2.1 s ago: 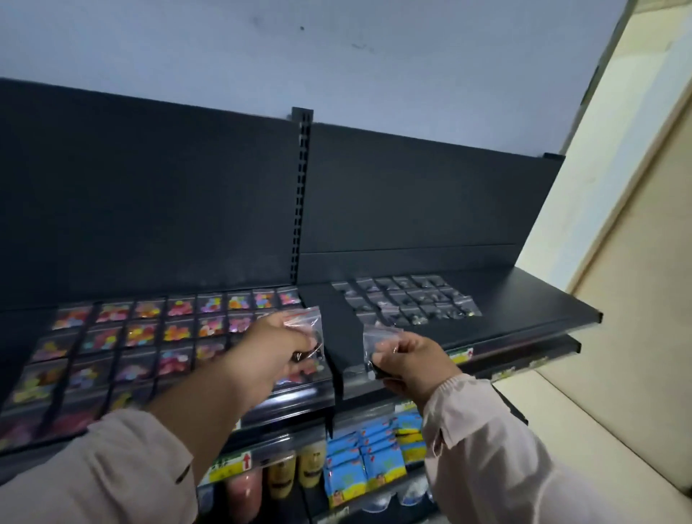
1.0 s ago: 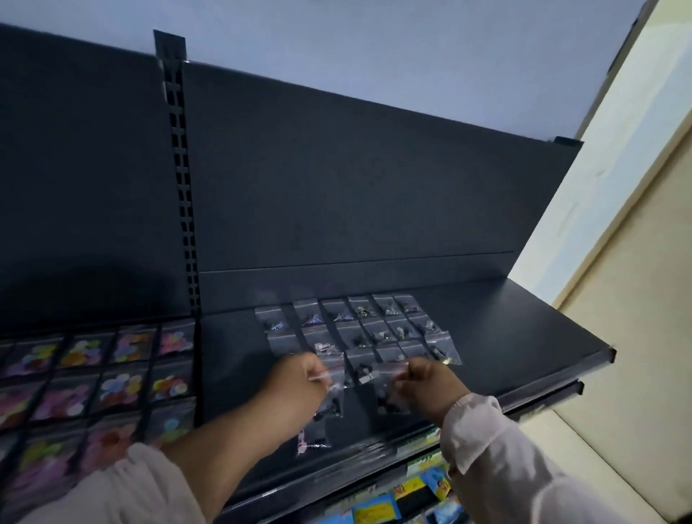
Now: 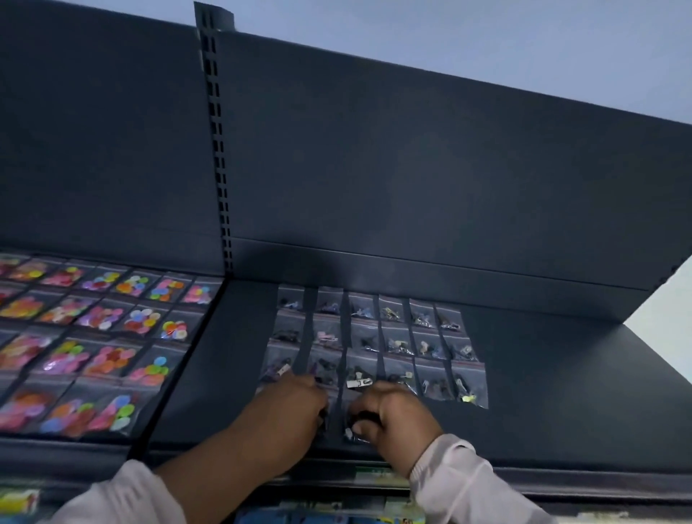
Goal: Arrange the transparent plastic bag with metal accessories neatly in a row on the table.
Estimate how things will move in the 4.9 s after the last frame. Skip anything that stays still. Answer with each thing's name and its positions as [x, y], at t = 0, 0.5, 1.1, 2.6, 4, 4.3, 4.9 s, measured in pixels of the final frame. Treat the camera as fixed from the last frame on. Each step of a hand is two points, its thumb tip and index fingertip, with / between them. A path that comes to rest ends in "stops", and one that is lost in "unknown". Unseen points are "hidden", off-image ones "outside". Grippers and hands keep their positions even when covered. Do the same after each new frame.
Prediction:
left hand: [313, 406]/[318, 412] [299, 381]/[305, 365] outside outside outside outside outside
right hand: [350, 419]/[342, 410] [355, 376]/[345, 364] [84, 319]/[89, 295] outside outside outside outside

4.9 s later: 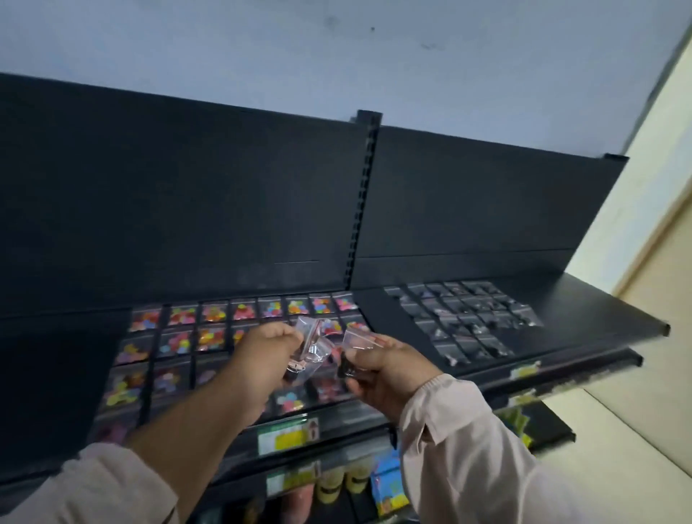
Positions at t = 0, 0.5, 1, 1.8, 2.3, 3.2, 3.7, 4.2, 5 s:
clear bag of dark metal accessories: [357, 354] [532, 370] [562, 332] [534, 342] [532, 345] [538, 347] stops
clear bag of dark and pink accessories: [305, 337] [474, 333] [496, 299] [517, 297] [520, 300] [548, 302] [553, 314] [550, 338] [557, 340]
clear bag of silver metal accessories: [314, 358] [476, 352] [498, 315] [519, 309] [522, 313] [547, 323] [533, 317] [534, 318] [554, 301]
left hand: [299, 336]/[310, 343] [464, 330]/[477, 337] [487, 297]/[496, 301] [504, 298]/[517, 303] [509, 301]/[519, 305] [552, 307]/[548, 315] [526, 316]/[533, 313] [525, 317]/[534, 313] [555, 315]/[554, 303]
right hand: [342, 361]/[340, 338] [520, 374]/[529, 370] [561, 341]/[564, 335] [533, 338]/[525, 323] [529, 343]/[518, 340] [536, 301]/[549, 301] [548, 313]/[562, 314] [540, 330]/[549, 330] [554, 305]/[562, 309]

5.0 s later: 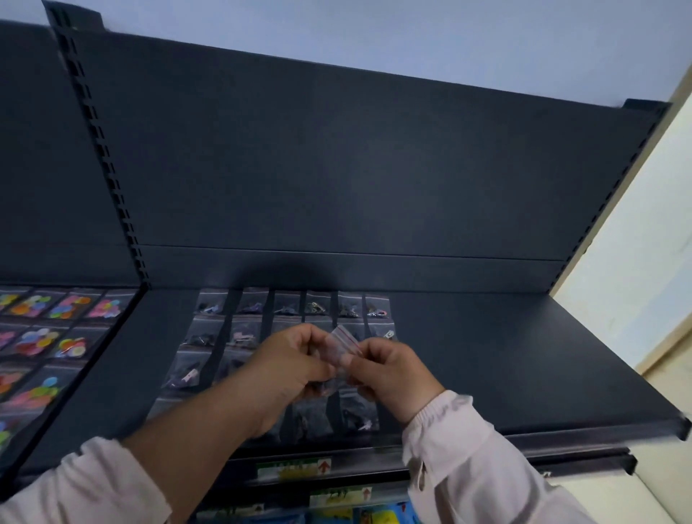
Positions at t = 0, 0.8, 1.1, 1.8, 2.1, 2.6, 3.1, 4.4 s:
clear bag of silver metal accessories: [339, 349] [397, 373] [398, 403] [394, 410] [395, 413] [395, 413] [395, 413] hidden
left hand: [333, 374]/[339, 353] [367, 368]/[363, 370] [361, 379]/[366, 377] [363, 383]/[373, 380] [340, 364]/[350, 368] [348, 365]/[350, 370] [336, 353]/[341, 340] [329, 409]/[330, 401]
right hand: [337, 357]/[349, 366] [408, 387]/[413, 374] [409, 409]/[416, 399] [407, 382]/[399, 383] [393, 360]/[385, 361] [391, 367]/[381, 362] [391, 354]/[375, 346] [349, 412]/[340, 407]

